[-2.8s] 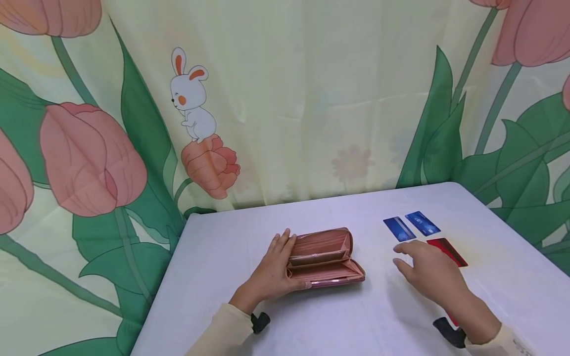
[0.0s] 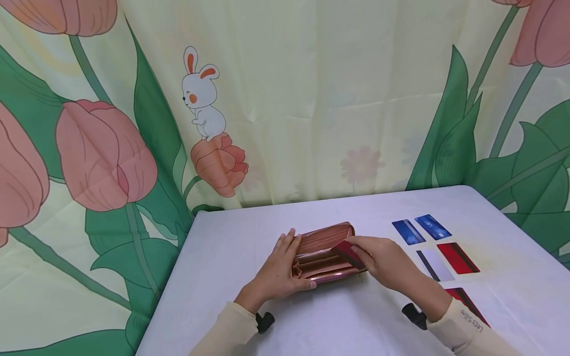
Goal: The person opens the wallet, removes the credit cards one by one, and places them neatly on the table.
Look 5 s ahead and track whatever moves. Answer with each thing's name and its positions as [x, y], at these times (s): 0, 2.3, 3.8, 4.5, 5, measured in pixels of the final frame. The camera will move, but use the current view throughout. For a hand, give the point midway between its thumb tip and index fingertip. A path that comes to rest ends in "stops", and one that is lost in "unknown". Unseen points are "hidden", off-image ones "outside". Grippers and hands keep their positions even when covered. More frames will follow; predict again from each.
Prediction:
red credit card with black stripe: [351, 254] [491, 305] stops

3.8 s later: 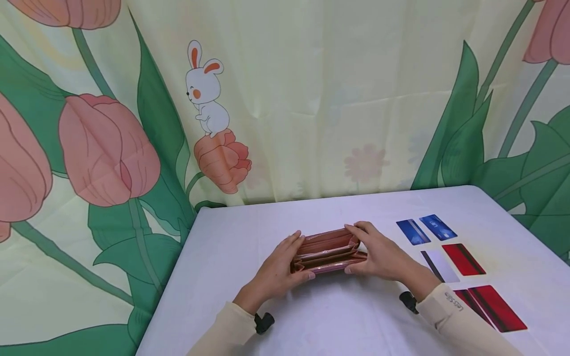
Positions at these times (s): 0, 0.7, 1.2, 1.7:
left hand: [312, 255] [305, 251] [297, 246] [297, 243]

